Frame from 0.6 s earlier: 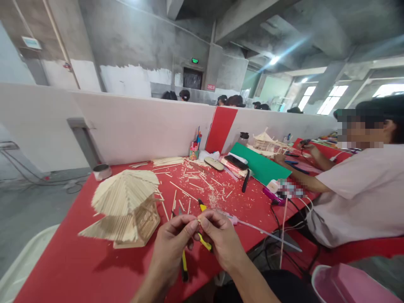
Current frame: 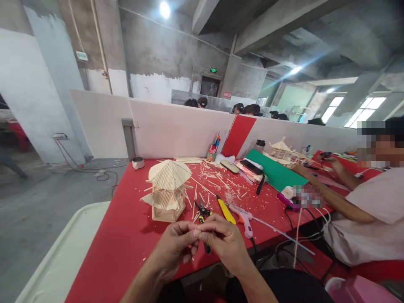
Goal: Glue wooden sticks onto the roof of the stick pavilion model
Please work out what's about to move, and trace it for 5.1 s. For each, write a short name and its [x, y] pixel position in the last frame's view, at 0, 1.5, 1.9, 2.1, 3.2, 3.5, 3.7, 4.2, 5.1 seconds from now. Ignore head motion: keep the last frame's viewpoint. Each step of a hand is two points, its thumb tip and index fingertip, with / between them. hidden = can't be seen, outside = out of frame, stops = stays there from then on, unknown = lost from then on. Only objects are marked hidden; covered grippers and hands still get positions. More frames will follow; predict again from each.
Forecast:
pink hot glue gun: [244, 218] [244, 216] [245, 213] [245, 201] [210, 199] stops
short wooden stick: [198, 229] [184, 221] [175, 217] [176, 215] [177, 212] stops
left hand: [203, 231]/[199, 237] [186, 223]/[183, 228] [176, 219]/[174, 225] [178, 217]/[174, 223] stops
right hand: [198, 234]/[196, 229] [245, 223]/[245, 219] [245, 218]/[245, 218] [240, 215]/[240, 208] [208, 205]/[213, 199] [207, 206]/[212, 199] [207, 206]/[212, 200] [207, 205]/[213, 200] [210, 206]/[213, 202]

